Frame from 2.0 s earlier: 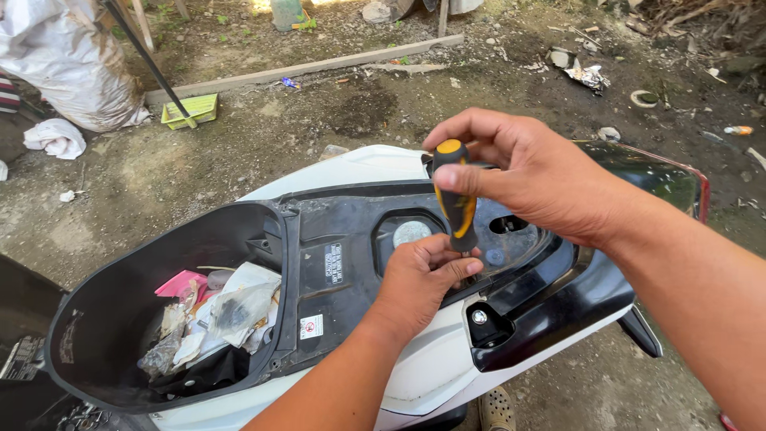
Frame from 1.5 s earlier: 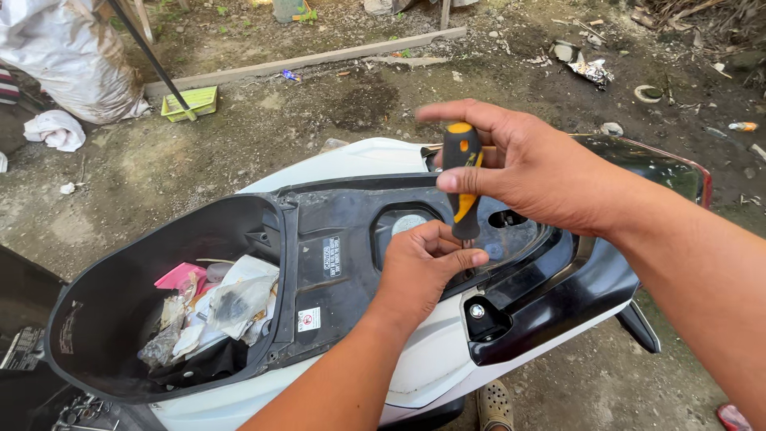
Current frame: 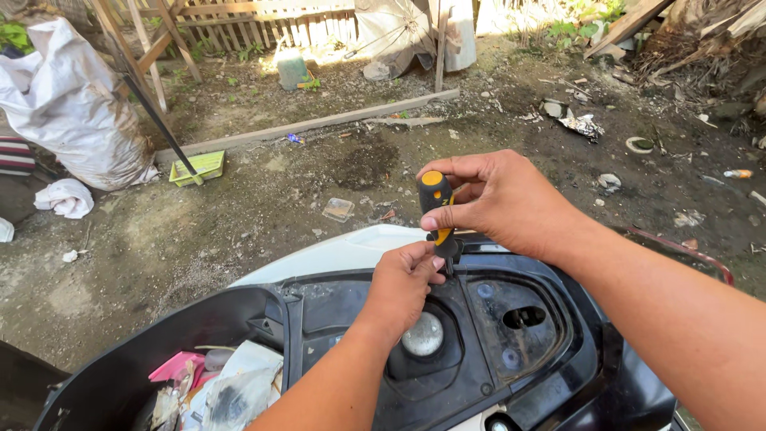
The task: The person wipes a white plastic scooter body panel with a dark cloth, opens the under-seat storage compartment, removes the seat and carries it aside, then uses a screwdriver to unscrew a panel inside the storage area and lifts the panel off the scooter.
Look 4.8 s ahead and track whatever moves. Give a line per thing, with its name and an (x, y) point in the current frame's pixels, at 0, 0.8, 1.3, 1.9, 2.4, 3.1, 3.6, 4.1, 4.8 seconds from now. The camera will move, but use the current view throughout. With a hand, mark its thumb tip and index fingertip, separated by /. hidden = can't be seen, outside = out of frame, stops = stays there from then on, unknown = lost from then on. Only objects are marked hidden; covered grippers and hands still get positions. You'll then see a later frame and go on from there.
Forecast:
black and yellow screwdriver: (440, 224) (439, 222) (439, 222) (429, 233) (428, 220) (422, 210) (432, 214) (438, 222) (433, 218)
left hand: (440, 259)/(445, 252) (440, 259)/(447, 251) (440, 259)/(446, 251) (435, 269)/(446, 251) (439, 265)/(441, 249) (447, 253)/(441, 242) (451, 259)/(442, 245) (456, 268)/(434, 257) (447, 264)/(445, 239)
right hand: (429, 223)/(420, 179) (431, 218)/(417, 174) (431, 222)/(418, 176) (420, 235)/(402, 195) (412, 209)/(397, 175) (410, 181)/(399, 159) (406, 202)/(414, 164) (410, 207)/(401, 184) (425, 192)/(403, 167)

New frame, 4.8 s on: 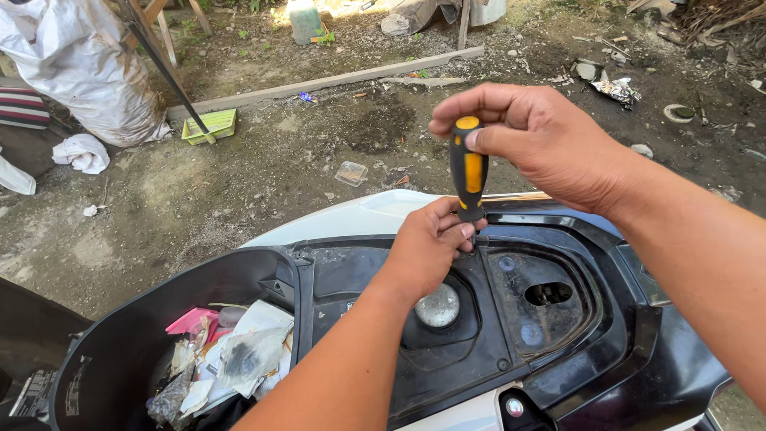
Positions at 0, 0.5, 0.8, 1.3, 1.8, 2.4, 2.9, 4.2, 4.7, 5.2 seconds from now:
black and yellow screwdriver: (469, 177) (470, 179) (463, 173) (463, 187) (479, 181) (468, 178) (472, 170) (457, 183) (479, 172) (525, 207)
left hand: (482, 227)/(481, 202) (484, 227)/(468, 204) (483, 227)/(478, 204) (490, 237)/(481, 215) (487, 235)/(472, 217) (486, 227)/(460, 220) (472, 220)/(472, 206) (484, 232)/(451, 230) (481, 240)/(457, 219) (502, 326)/(480, 302)
right hand: (463, 146)/(440, 119) (456, 147)/(440, 129) (461, 139)/(432, 117) (458, 148)/(432, 142) (454, 152)/(439, 140) (442, 158)/(435, 134) (458, 150)/(445, 113) (436, 167)/(445, 150) (454, 166)/(467, 146) (469, 189)/(471, 179)

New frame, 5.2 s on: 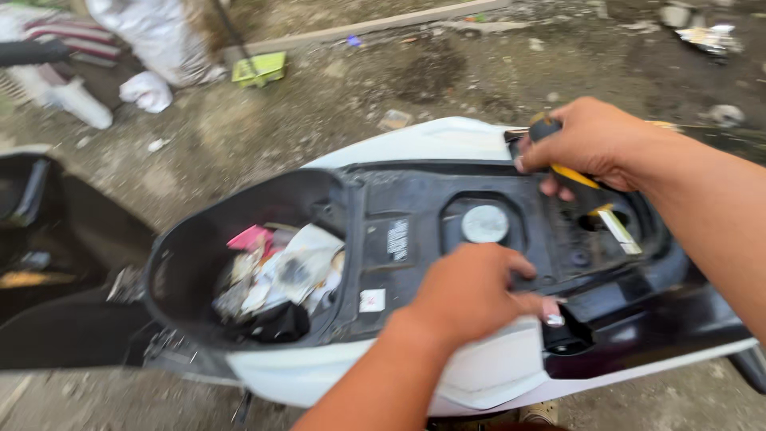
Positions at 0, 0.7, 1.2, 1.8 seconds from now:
black and yellow screwdriver: (583, 187) (590, 176) (609, 168) (625, 175)
black plastic cover panel: (445, 239) (438, 239) (457, 232) (469, 226)
left hand: (542, 302)/(521, 277) (534, 295)/(531, 278) (566, 290)/(563, 268) (465, 227)/(456, 228)
right hand: (524, 163)/(527, 153) (522, 157)/(525, 137) (547, 141)/(550, 123) (559, 139)/(567, 123)

